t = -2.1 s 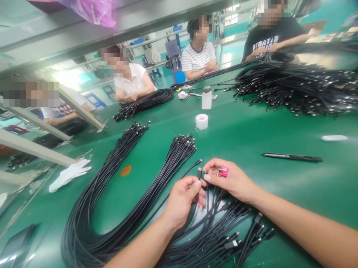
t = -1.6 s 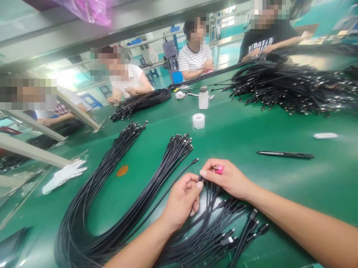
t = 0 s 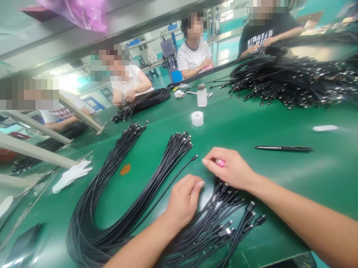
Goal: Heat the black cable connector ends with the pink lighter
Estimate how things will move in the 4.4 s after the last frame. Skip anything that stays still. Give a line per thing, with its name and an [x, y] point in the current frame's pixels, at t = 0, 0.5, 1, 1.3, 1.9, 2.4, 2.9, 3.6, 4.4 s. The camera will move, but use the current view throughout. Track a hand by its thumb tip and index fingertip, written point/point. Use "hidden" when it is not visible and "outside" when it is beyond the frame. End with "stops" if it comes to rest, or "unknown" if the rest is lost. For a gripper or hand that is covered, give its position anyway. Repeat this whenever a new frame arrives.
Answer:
pink lighter: [220, 162] [208, 199] [209, 204] [210, 204] [212, 180] [215, 166] [213, 166] [222, 152] [216, 162]
small bunch of black cables: hidden [174, 152] [167, 151] [168, 143] [186, 169] [188, 166] [189, 167] stops
left hand: [202, 184]/[205, 188] [179, 173]/[166, 153] [164, 162]/[156, 158] [170, 159]/[169, 157] [196, 167]/[195, 168] [200, 173]/[198, 174] [203, 176]/[199, 176] [203, 177]/[198, 179] [204, 179]/[197, 178]
right hand: [206, 161]/[207, 167] [203, 203]/[209, 204] [208, 209]/[211, 209] [209, 211]/[212, 210] [206, 183]/[207, 188] [199, 172]/[195, 171] [198, 174]/[197, 172] [203, 153]/[206, 161] [199, 171]/[199, 168]

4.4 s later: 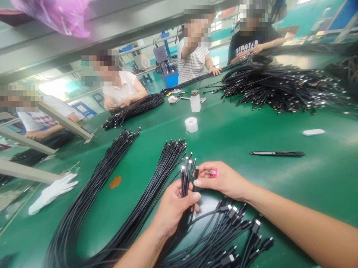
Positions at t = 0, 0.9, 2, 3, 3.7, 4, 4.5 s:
pink lighter: [213, 173] [214, 170] [220, 157] [208, 173] [206, 173] [205, 168] [213, 155]
left hand: [201, 193]/[193, 190] [199, 189]/[192, 190] [195, 186]/[187, 189] [199, 192]/[187, 192] stops
right hand: [195, 184]/[195, 180] [196, 178]/[199, 175] [203, 158]/[206, 158] [203, 162]/[204, 181] [200, 161]/[202, 181] [194, 175]/[197, 172] [202, 159]/[207, 165]

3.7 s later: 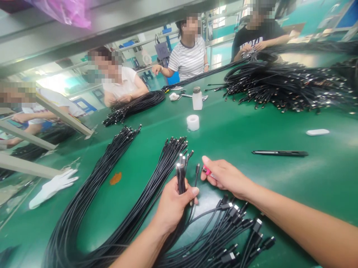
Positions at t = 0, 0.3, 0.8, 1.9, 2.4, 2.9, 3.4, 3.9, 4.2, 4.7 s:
pink lighter: [208, 171] [207, 166] [215, 153] [213, 159] [211, 159] [213, 170] [208, 176] [209, 164] [214, 161] [215, 156]
right hand: [202, 158]/[203, 179] [196, 172]/[199, 170] [204, 157]/[209, 163] [201, 163]/[207, 169] [200, 166]/[203, 170] [205, 158]/[202, 172] [202, 166]/[211, 183] [198, 166]/[197, 171] [200, 167]/[201, 161] [203, 159]/[206, 166]

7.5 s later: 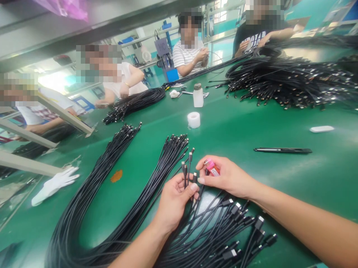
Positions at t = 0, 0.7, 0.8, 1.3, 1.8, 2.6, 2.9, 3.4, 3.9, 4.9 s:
pink lighter: [211, 167] [218, 164] [218, 162] [216, 164] [215, 162] [217, 165] [215, 169] [215, 170] [215, 171] [212, 196]
small bunch of black cables: [191, 185] [192, 184] [193, 184] [198, 184] [196, 188] [199, 190] [197, 193] [197, 193] [199, 196] [202, 210]
single black cable: hidden hidden hidden hidden [187, 175] [191, 175] [193, 177] [191, 178] [197, 181] [189, 179]
left hand: [200, 184]/[196, 179] [196, 181]/[198, 177] [194, 179]/[199, 178] [203, 188]/[205, 188] [197, 181]/[194, 178] [199, 183]/[192, 184] [202, 186]/[198, 182] [196, 180]/[193, 188] [203, 187]/[195, 193] [194, 181]/[189, 188]
right hand: [199, 180]/[199, 172] [199, 170]/[202, 173] [200, 167]/[201, 169] [199, 166]/[204, 171] [201, 169]/[199, 167] [199, 167]/[203, 174] [196, 178]/[197, 175] [196, 180]/[199, 177] [197, 182]/[195, 176] [208, 194]/[209, 206]

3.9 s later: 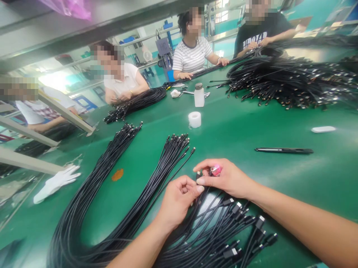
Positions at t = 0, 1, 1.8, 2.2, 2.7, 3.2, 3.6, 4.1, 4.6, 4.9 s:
pink lighter: [216, 170] [213, 196] [206, 174] [200, 177] [204, 171] [204, 173] [201, 178] [201, 176] stops
small bunch of black cables: [200, 195] [203, 209] [210, 217] hidden hidden hidden hidden hidden hidden hidden
single black cable: [198, 180] [190, 178] [186, 180] [188, 182] [196, 188] [192, 183] stops
left hand: [204, 186]/[196, 192] [195, 180]/[190, 187] [191, 183]/[185, 165] [192, 185]/[188, 166] [203, 192]/[193, 164] [197, 186]/[189, 162] [200, 184]/[191, 165] [201, 185]/[191, 167] stops
right hand: [198, 181]/[196, 175] [209, 193]/[210, 205] [197, 173]/[205, 185] [197, 168]/[200, 185] [195, 179]/[199, 184] [198, 166]/[203, 182] [198, 170]/[204, 185] [202, 171]/[200, 181] [199, 171]/[196, 179] [198, 171]/[200, 180]

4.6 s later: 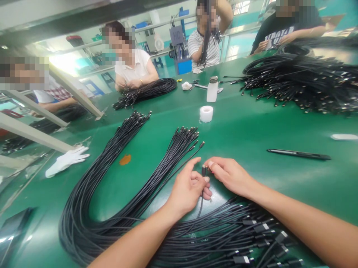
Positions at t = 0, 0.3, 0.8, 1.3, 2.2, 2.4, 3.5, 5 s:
pink lighter: [208, 169] [208, 168] [216, 162] [217, 164] [217, 167] [217, 167] [209, 168] [222, 155]
single black cable: [203, 176] [202, 175] [207, 176] [206, 172] [203, 170] [203, 170] [201, 172] [233, 198]
left hand: [212, 178]/[202, 160] [211, 177]/[202, 160] [216, 183]/[207, 163] [213, 177]/[204, 165] [209, 173]/[202, 159] [210, 173]/[202, 158] [208, 174]/[202, 158] [225, 204]/[226, 208]
right hand: [209, 163]/[204, 171] [208, 162]/[208, 172] [206, 167]/[212, 173] [215, 148]/[213, 163] [215, 160]/[209, 168] [215, 162]/[208, 168] [211, 164]/[210, 174] [212, 161]/[211, 165]

